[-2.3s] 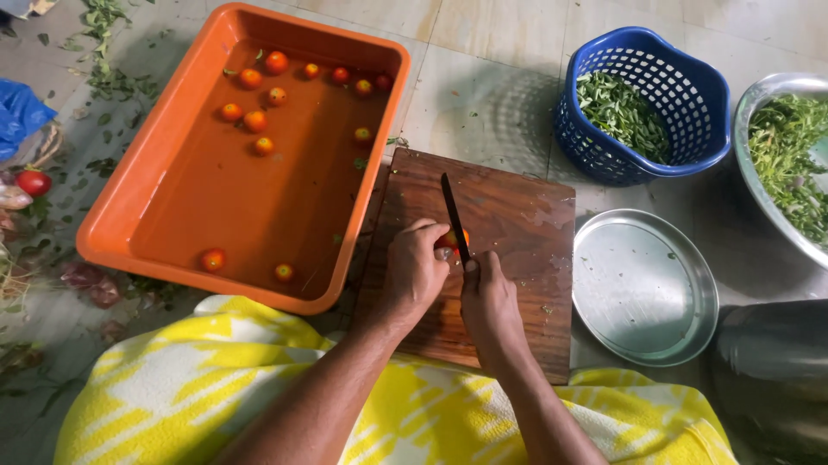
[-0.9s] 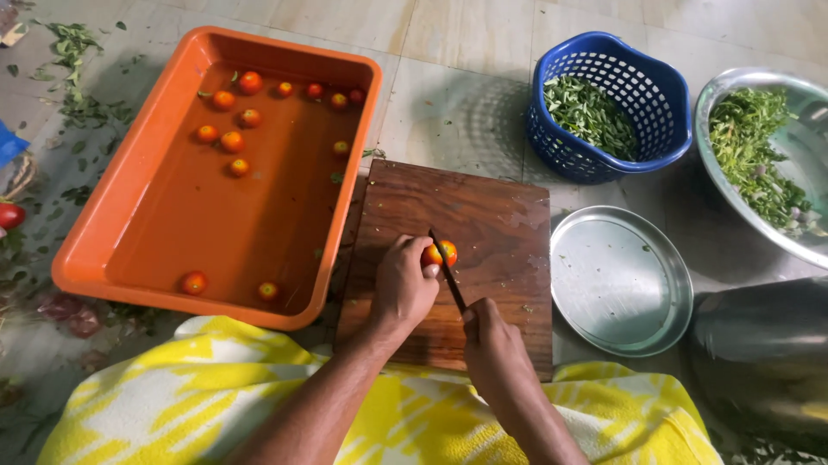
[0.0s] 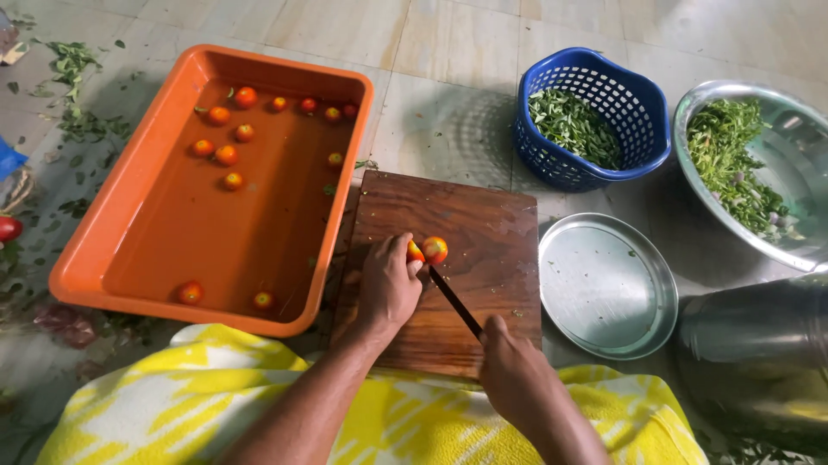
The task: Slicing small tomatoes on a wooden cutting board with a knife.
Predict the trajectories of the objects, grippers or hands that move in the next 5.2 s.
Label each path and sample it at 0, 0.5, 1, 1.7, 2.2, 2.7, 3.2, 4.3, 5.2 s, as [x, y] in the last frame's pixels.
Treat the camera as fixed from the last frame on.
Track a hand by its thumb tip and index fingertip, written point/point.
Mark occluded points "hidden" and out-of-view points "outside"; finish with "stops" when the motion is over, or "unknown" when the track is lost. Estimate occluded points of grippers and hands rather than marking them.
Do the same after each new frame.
knife with wooden handle: [468, 319] [511, 267] [513, 264] [508, 266] [489, 269] [445, 267] [439, 265] [492, 279] [473, 301]
orange-red tomato with yellow top: [428, 251] [440, 249] [447, 252] [445, 266] [443, 269] [423, 237] [420, 236] [421, 237] [414, 243]
left hand: [412, 264]/[410, 237] [439, 259]/[433, 230] [443, 264]/[441, 250] [446, 286]/[442, 251] [442, 286]/[440, 251] [430, 251]/[418, 222] [413, 249]/[410, 221] [414, 242]/[400, 211] [398, 233]/[397, 227]
right hand: [493, 346]/[492, 343] [518, 279]/[508, 288] [516, 276]/[507, 289] [512, 277]/[502, 291] [497, 281]/[490, 291] [454, 285]/[451, 278] [453, 289]/[449, 267] [497, 296]/[517, 263] [436, 243]/[432, 235]

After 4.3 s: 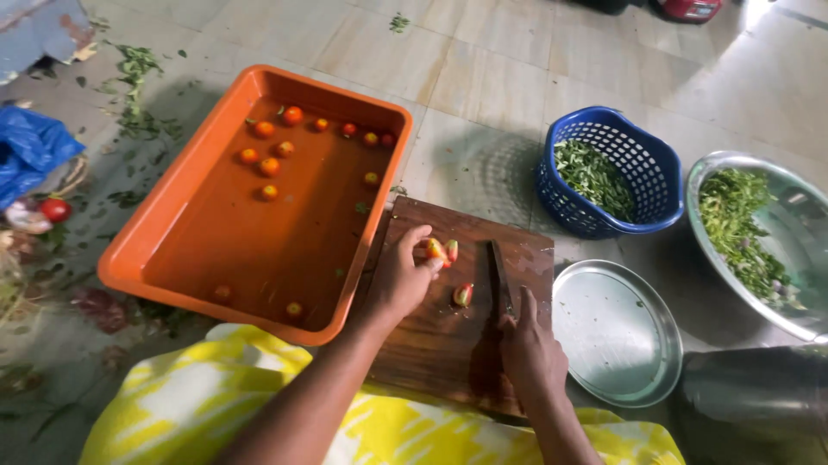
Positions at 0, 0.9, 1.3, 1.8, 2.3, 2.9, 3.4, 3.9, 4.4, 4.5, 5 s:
knife with wooden handle: [505, 302] [486, 320] [486, 320] [486, 320] [486, 320] [487, 316] [477, 302] [458, 274] [446, 276] stops
small yellow-topped tomato: [294, 310] [294, 310] [294, 310] [294, 310] [282, 277] [269, 237] [379, 241] [436, 247] stops
left hand: [436, 259]/[426, 229] [424, 248]/[422, 242] [479, 295]/[470, 282] [277, 268]/[285, 242] [282, 297]/[283, 281] [269, 236]/[274, 221] [374, 240]/[386, 222] [431, 246]/[433, 234] stops
right hand: [507, 319]/[528, 291] [455, 262]/[452, 255] [480, 278]/[462, 274] [667, 312]/[648, 307] [679, 335]/[669, 332] [478, 331]/[504, 311] [481, 323]/[487, 304] [464, 294]/[455, 297] [453, 297]/[453, 295] stops

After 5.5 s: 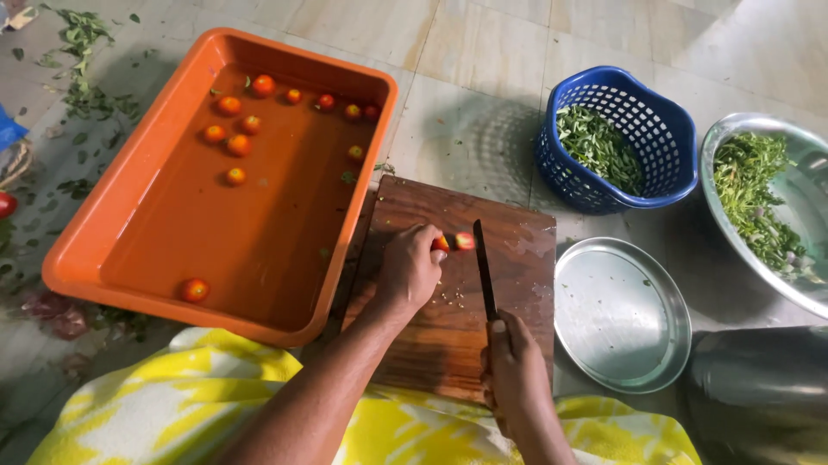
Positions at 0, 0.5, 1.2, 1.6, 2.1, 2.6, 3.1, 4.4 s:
knife with wooden handle: [489, 305] [463, 299] [462, 294] [458, 312] [525, 310] [506, 297] [450, 303] [449, 303]
small yellow-topped tomato: [453, 242] [452, 248] [455, 244] [455, 244] [467, 248] [476, 228] [442, 265] [439, 261]
left hand: [441, 251]/[437, 239] [437, 257]/[449, 243] [434, 253]/[445, 246] [440, 250]/[441, 242] [464, 261]/[461, 232] [473, 234]/[465, 230] [402, 274]/[412, 270] [414, 272]/[413, 266]
right hand: [494, 322]/[486, 315] [469, 313]/[467, 310] [471, 313]/[470, 305] [466, 330]/[465, 322] [539, 319]/[525, 321] [533, 316]/[518, 319] [470, 335]/[468, 326] [456, 333]/[452, 321]

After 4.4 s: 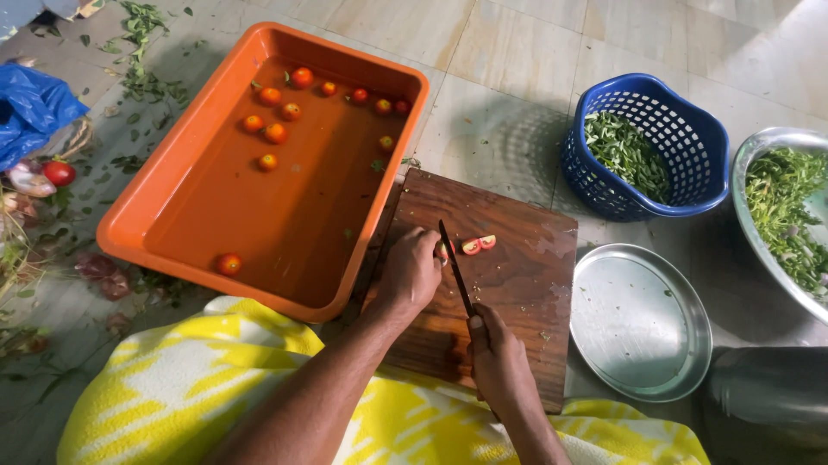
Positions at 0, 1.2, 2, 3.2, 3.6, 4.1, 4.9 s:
knife with wooden handle: [466, 298] [521, 289] [513, 255] [513, 255] [513, 255] [513, 255] [530, 287]
small yellow-topped tomato: [463, 248] [467, 250] hidden [445, 266] [453, 269] [818, 273] hidden
left hand: [438, 258]/[437, 252] [443, 255]/[445, 252] [452, 260]/[463, 244] [292, 246]/[283, 238] [301, 237]/[294, 218] [232, 267]/[235, 236] [246, 249]/[247, 248]
right hand: [475, 317]/[471, 307] [507, 283]/[514, 261] [490, 260]/[491, 249] [452, 247]/[444, 240] [471, 239]/[457, 245] [821, 256]/[774, 249] [531, 294]/[544, 282]

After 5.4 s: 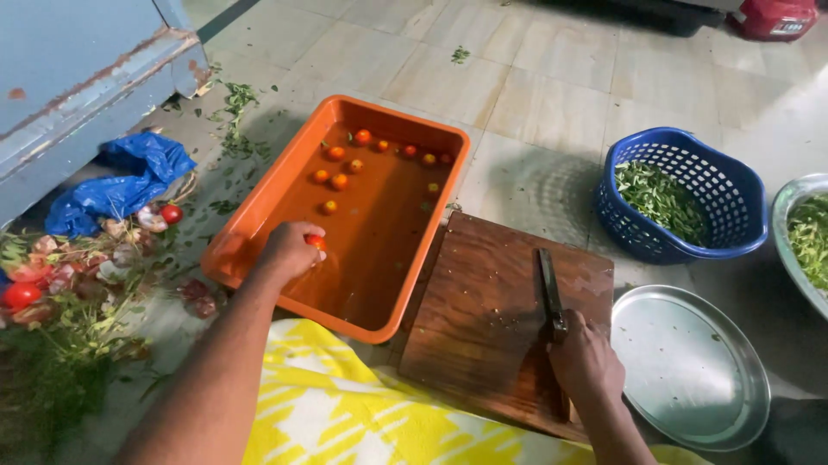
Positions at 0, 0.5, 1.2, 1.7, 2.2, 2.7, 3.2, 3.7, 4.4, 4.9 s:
knife with wooden handle: [556, 320] [545, 316] [548, 317] [558, 303] [565, 291] [578, 331] [570, 349] [576, 347] [576, 347] [561, 348]
red-orange tomato: [314, 242] [348, 237] [360, 246] [147, 212] hidden hidden hidden hidden hidden hidden
left hand: [324, 253]/[320, 235] [344, 250]/[346, 222] [359, 241]/[364, 239] [159, 230]/[156, 236] outside [325, 199]/[324, 173] [384, 151]/[367, 118] [431, 174]/[440, 141] [425, 196]/[440, 173] [398, 173]/[405, 167]

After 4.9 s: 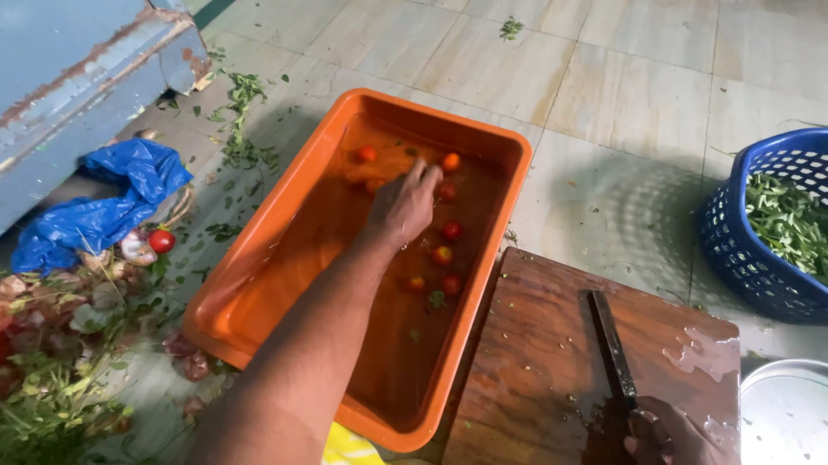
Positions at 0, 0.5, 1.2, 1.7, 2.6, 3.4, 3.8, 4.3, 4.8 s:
knife with wooden handle: [629, 394] [636, 401] [643, 394] [681, 426] [593, 433] [596, 436] [597, 432] [593, 433] [580, 436]
small deep red tomato: hidden hidden hidden hidden [539, 397] [538, 384] [552, 389] [553, 380] [524, 373]
small bright red tomato: [366, 155] [395, 155] [371, 225] [636, 435] [592, 365] stops
small orange tomato: hidden hidden [372, 246] [602, 433] [630, 445] stops
left hand: [428, 194]/[438, 186] [404, 170]/[393, 153] [387, 221]/[380, 198] [614, 393]/[609, 375] [541, 405]/[541, 377] [520, 405]/[541, 370] [558, 403]/[556, 369] [550, 391]/[555, 358] [523, 379]/[516, 340]
right hand: [632, 432]/[646, 400] [633, 440]/[650, 410] [652, 440]/[665, 396] [679, 441]/[681, 410] [603, 450]/[601, 427] [594, 461]/[604, 412] [593, 464]/[604, 412] [590, 463]/[601, 414] [583, 462]/[592, 412]

